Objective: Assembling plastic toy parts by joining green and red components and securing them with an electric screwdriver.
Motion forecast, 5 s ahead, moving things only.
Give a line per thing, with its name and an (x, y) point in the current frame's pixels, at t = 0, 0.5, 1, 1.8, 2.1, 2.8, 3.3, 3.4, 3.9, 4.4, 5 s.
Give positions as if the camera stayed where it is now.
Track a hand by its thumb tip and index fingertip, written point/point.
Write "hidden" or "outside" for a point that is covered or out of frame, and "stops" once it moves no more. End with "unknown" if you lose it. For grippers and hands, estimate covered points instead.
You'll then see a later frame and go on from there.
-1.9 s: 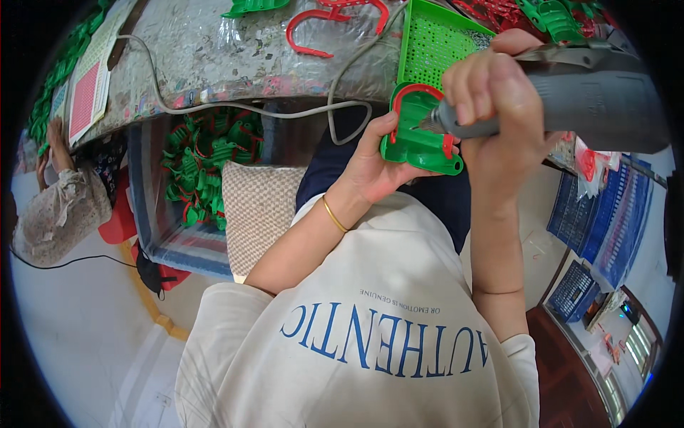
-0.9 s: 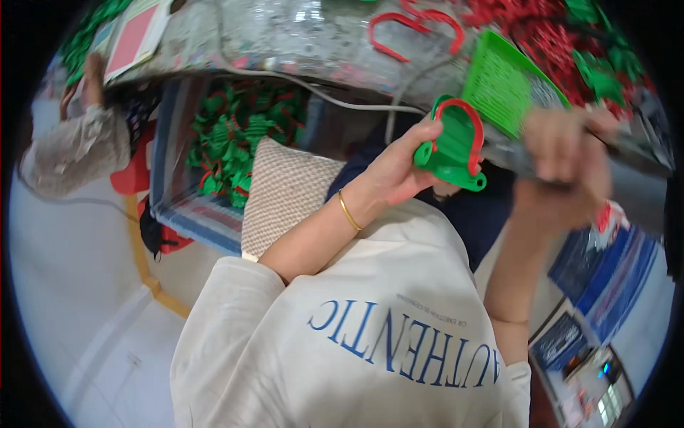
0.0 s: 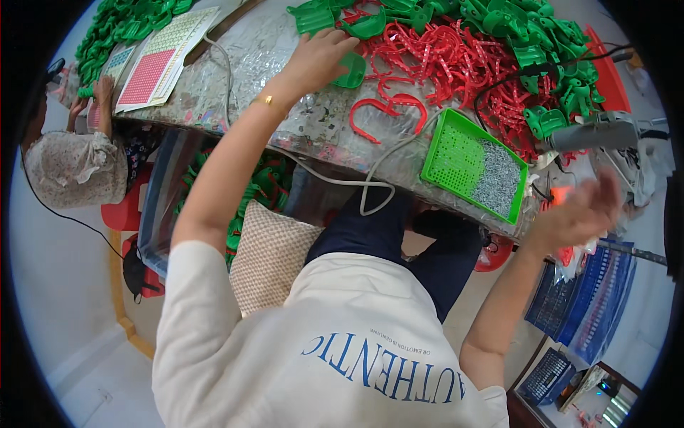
gray electric screwdriver: (593, 135) (593, 135) (593, 135) (593, 135) (593, 135) (593, 135) (593, 135) (593, 135) (593, 135) (595, 151) (535, 156)
green plastic toy jaw: (348, 68) (290, 58) (311, 176) (412, 178) (478, 200) (488, 216) (478, 215) (477, 214) (451, 224) (445, 217) (445, 218)
red U-shaped teeth piece: (368, 107) (370, 104) (361, 108) (465, 146) (487, 189) (489, 191) (480, 192) (480, 191) (454, 198) stops
left hand: (350, 61)/(361, 39) (276, 39)/(283, 35) (289, 159)/(320, 147) (367, 160)/(415, 162) (460, 196)/(471, 173) (487, 225)/(477, 175) (480, 230)/(471, 178) (480, 228)/(472, 175) (437, 218)/(452, 191) (430, 203)/(456, 207) (429, 202)/(457, 214)
right hand: (587, 169)/(604, 166) (386, 105)/(391, 98) (380, 102)/(385, 96) (481, 165)/(480, 157) (498, 205)/(496, 200) (494, 207)/(495, 203) (486, 208)/(487, 207) (486, 207)/(487, 207) (584, 155)/(598, 145) (588, 191)/(569, 152) (497, 142)/(503, 136)

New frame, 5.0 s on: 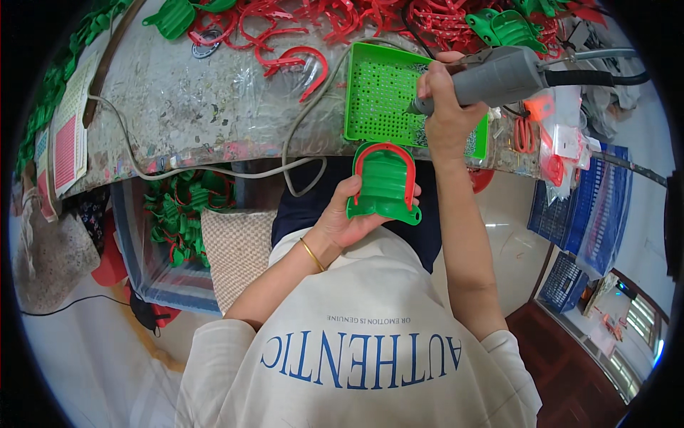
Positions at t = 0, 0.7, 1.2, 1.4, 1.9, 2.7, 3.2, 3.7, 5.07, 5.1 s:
gray electric screwdriver: (489, 79) (479, 81) (517, 126) (511, 131) (505, 154) (477, 71) (463, 69) (513, 107) (513, 191) (524, 181)
green plastic toy jaw: (384, 184) (384, 184) (384, 185) (386, 186) (385, 189) (376, 184) (375, 182) (379, 181) (367, 187) (367, 188)
red U-shaped teeth piece: (385, 150) (385, 151) (387, 151) (388, 151) (385, 154) (377, 148) (376, 147) (378, 144) (365, 151) (366, 152)
left hand: (356, 173)/(404, 167) (358, 172)/(404, 171) (359, 171)/(404, 170) (362, 173)/(404, 170) (359, 180)/(402, 171) (351, 172)/(398, 169) (348, 171)/(396, 166) (354, 167)/(399, 163) (343, 174)/(385, 169) (342, 177)/(385, 170)
right hand: (431, 68)/(437, 58) (424, 68)/(432, 61) (445, 97)/(453, 80) (444, 102)/(449, 79) (439, 119)/(450, 111) (422, 60)/(427, 51) (407, 60)/(413, 51) (483, 74)/(488, 50) (463, 157)/(467, 133) (468, 143)/(471, 117)

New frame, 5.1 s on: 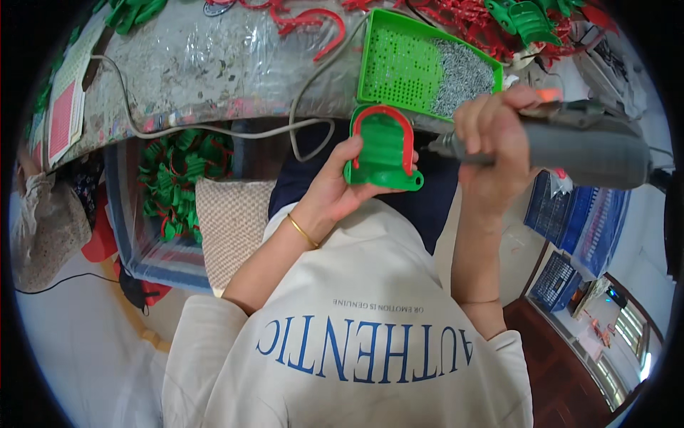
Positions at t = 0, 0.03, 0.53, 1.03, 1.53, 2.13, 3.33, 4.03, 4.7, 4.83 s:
gray electric screwdriver: (556, 142) (565, 135) (497, 45) (493, 43) (532, 115) (496, 128) (612, 81) hidden hidden hidden
red U-shaped teeth piece: (383, 111) (384, 112) (384, 104) (383, 108) (383, 107) (369, 117) hidden hidden hidden hidden
green plastic toy jaw: hidden hidden hidden hidden hidden hidden outside outside (173, 12) (176, 31)
left hand: (359, 131)/(401, 133) (358, 133)/(401, 135) (352, 124)/(401, 127) (351, 126)/(402, 131) (352, 123)/(400, 123) (356, 130)/(394, 124) (137, 178)/(149, 161) outside (155, 38)/(160, 35) (161, 61)/(165, 56)
right hand: (497, 113)/(502, 91) (504, 99)/(506, 77) (444, 28)/(451, 21) (440, 29)/(445, 22) (463, 86)/(457, 44) (409, 101)/(410, 73) (577, 48)/(579, 35) (606, 100)/(615, 94) (339, 25)/(341, 24) (325, 26)/(328, 22)

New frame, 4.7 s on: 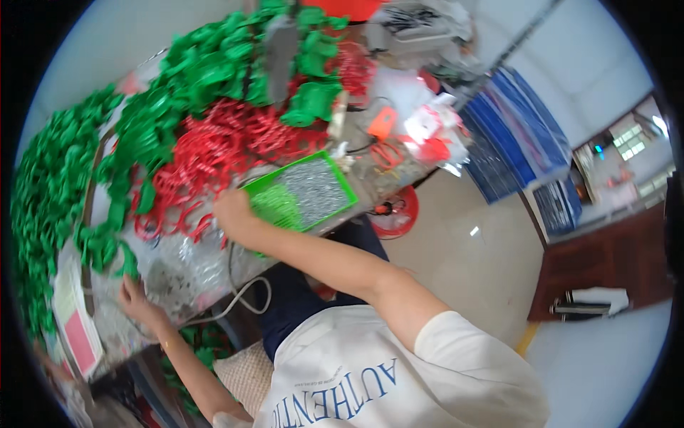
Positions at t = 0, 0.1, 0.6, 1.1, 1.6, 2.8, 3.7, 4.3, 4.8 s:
green plastic toy jaw: (126, 261) (136, 274) (179, 280) (248, 301) (298, 324) (286, 326) (315, 304) (311, 284) (309, 283)
red U-shaped teeth piece: hidden hidden hidden (211, 269) (281, 326) (262, 309) (294, 291) (300, 258) (299, 255)
left hand: (124, 280)/(126, 277) (138, 295)/(138, 291) (163, 297)/(157, 291) (215, 289)/(207, 280) (262, 298)/(255, 286) (247, 324)/(264, 295) (274, 291)/(295, 272) (278, 276)/(314, 258) (291, 289)/(297, 250)
right hand: (221, 217)/(222, 215) (215, 223)/(215, 219) (181, 194)/(180, 187) (225, 257)/(231, 251) (291, 310)/(288, 300) (286, 301)/(290, 292) (308, 275)/(314, 270) (336, 255)/(332, 246) (325, 251)/(326, 246)

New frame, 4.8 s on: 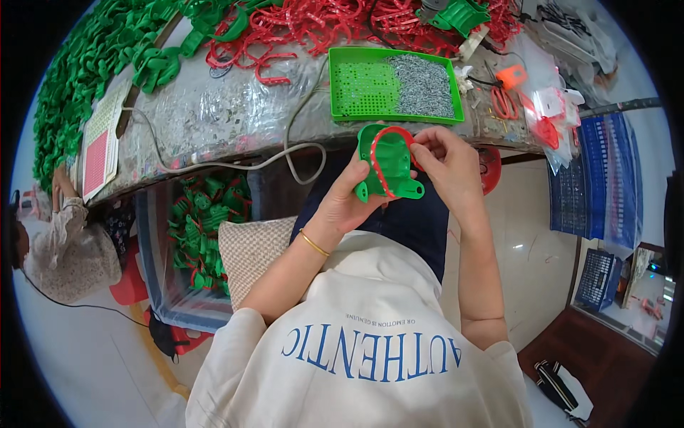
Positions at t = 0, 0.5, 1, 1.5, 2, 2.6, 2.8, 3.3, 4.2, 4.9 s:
gray electric screwdriver: (431, 9) (431, 9) (431, 9) (431, 9) (431, 9) outside outside (417, 26) (407, 35) (408, 46)
green plastic toy jaw: (388, 164) (386, 151) (387, 158) (383, 162) (364, 173) (364, 165) (365, 162) (366, 163) hidden (365, 160)
red U-shaped teeth piece: (387, 136) (396, 130) (389, 132) (385, 136) (362, 146) (361, 136) (362, 133) (364, 136) hidden (362, 132)
left hand: (363, 160)/(385, 132) (376, 160)/(374, 117) (385, 170)/(377, 124) (390, 176)/(373, 127) (340, 171)/(364, 139) (335, 159)/(366, 134) (337, 153)/(375, 139) (340, 156)/(384, 150) unknown
right hand: (416, 147)/(419, 144) (412, 140)/(408, 138) (409, 146)/(409, 144) (403, 149)/(405, 148) (392, 165)/(394, 152) outside (466, 1)/outside (391, 33)/(396, 31) (382, 41)/(386, 40) (379, 55)/(384, 44)

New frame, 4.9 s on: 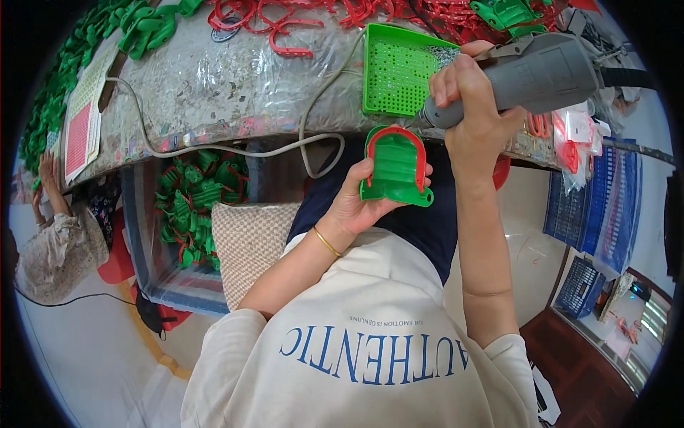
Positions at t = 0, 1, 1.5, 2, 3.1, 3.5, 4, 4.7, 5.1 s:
gray electric screwdriver: (518, 81) (532, 93) (455, 44) (450, 46) (467, 109) (471, 118) (495, 45) (446, 43) (469, 50)
green plastic toy jaw: (395, 167) (391, 166) (389, 166) (388, 164) (378, 170) (378, 168) (382, 166) (378, 162) (380, 161)
red U-shaped teeth piece: (397, 133) (392, 128) (389, 131) (387, 130) (367, 131) (366, 128) (380, 133) stops
left hand: (369, 155)/(414, 149) (365, 153)/(410, 146) (362, 151)/(409, 147) (360, 150)/(406, 146) (350, 145)/(389, 136) (354, 143)/(385, 135) (357, 150)/(396, 149) (353, 146)/(393, 144) (356, 144)/(397, 146)
right hand: (455, 60)/(460, 46) (468, 60)/(469, 45) (398, 39)/(406, 31) (393, 43)/(400, 37) (390, 99)/(392, 85) (391, 108)/(391, 93) (430, 32)/(430, 11) (386, 42)/(393, 35) (405, 43)/(410, 33)

